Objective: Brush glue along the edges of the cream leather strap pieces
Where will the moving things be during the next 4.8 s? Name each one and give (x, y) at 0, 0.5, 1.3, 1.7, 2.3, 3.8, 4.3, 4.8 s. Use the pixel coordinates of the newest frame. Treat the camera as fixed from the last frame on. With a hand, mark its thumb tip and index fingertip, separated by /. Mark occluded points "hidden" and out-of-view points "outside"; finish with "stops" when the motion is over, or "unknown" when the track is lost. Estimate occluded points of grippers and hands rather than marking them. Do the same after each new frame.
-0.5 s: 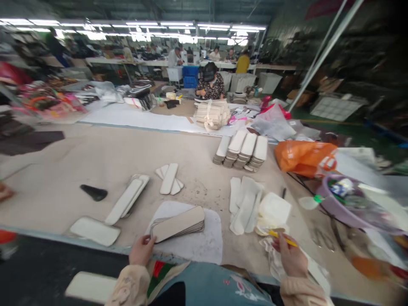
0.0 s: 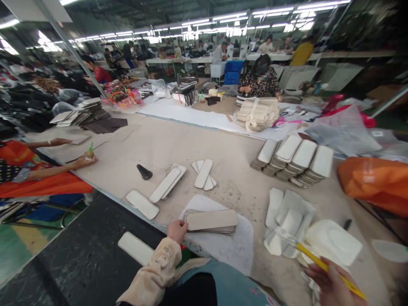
yellow glue brush: (316, 260) (212, 221) (217, 218) (244, 219) (203, 223) outside outside (334, 287)
thin white lining strip: hidden hidden hidden hidden hidden (293, 228) (293, 231) (284, 244)
left hand: (185, 224)/(186, 227) (193, 239)/(189, 210) (193, 233)/(192, 213) (193, 233)/(192, 213) (194, 232)/(193, 214) (278, 250)/(277, 242) (278, 250)/(278, 248) (269, 255)/(263, 255)
right hand: (328, 266)/(319, 261) (215, 218)/(213, 219) (217, 215)/(217, 215) (242, 216)/(243, 216) (204, 221)/(202, 222) outside outside unknown

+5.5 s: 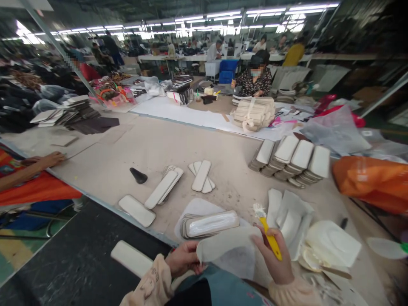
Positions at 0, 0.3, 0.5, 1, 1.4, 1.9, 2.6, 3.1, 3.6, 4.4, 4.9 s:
yellow glue brush: (269, 234) (252, 224) (246, 218) (241, 213) (241, 211) (241, 213) (243, 213) (243, 212) (237, 200) (260, 186) (298, 199)
cream leather strap piece: (212, 223) (212, 223) (212, 223) (212, 223) (212, 223) (212, 223) (212, 223) (210, 224) (207, 223) (227, 206) (254, 231)
thin white lining strip: (229, 247) (214, 229) (212, 223) (212, 222) (211, 223) (211, 223) (211, 223) (210, 224) (207, 223) (227, 206) (255, 232)
left hand: (203, 255)/(206, 255) (189, 231)/(191, 235) (189, 228)/(188, 233) (189, 226)/(188, 231) (189, 226)/(188, 231) (190, 226)/(187, 229) (189, 228)/(187, 221) (188, 219)/(186, 212) unknown
right hand: (255, 239)/(266, 235) (240, 227)/(250, 225) (235, 221)/(243, 219) (234, 216)/(238, 214) (233, 217)/(237, 213) (234, 217)/(236, 212) (234, 216)/(239, 214) (234, 216)/(239, 214) (228, 208)/(234, 204) (238, 183)/(252, 181) (270, 195)/(287, 189)

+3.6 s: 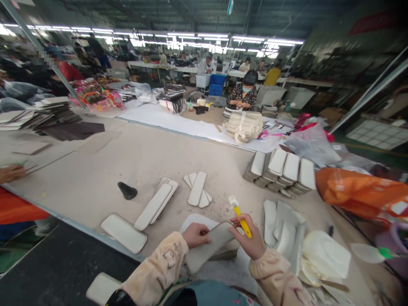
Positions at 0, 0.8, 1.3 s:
yellow glue brush: (240, 218) (274, 209) (312, 222)
cream leather strap piece: (210, 246) (245, 237) (281, 271)
thin white lining strip: (210, 246) (241, 232) (272, 261)
right hand: (232, 228)/(238, 222) (251, 206)/(264, 203) (286, 219)/(298, 211)

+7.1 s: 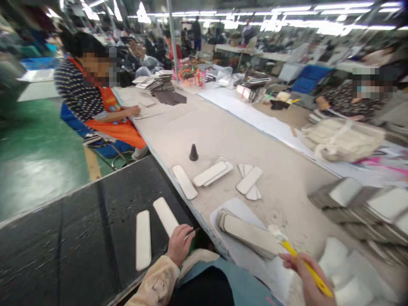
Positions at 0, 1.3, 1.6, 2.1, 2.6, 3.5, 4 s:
yellow glue brush: (303, 262) (296, 252) (297, 253) (251, 231) (296, 255) outside outside
cream leather strap piece: (168, 218) (176, 209) (176, 209) (176, 209) (176, 209) hidden hidden
thin white lining strip: (168, 218) (176, 209) (176, 209) (176, 209) (176, 209) hidden hidden
left hand: (192, 233)/(194, 229) (229, 232)/(232, 213) (230, 233)/(233, 213) (230, 234)/(233, 214) (230, 230)/(232, 214) (230, 224)/(230, 208) (234, 234)/(234, 220)
right hand: (298, 264)/(295, 259) (291, 244)/(287, 250) (291, 248)/(287, 253) (250, 230)/(248, 233) (293, 250)/(290, 254) outside outside

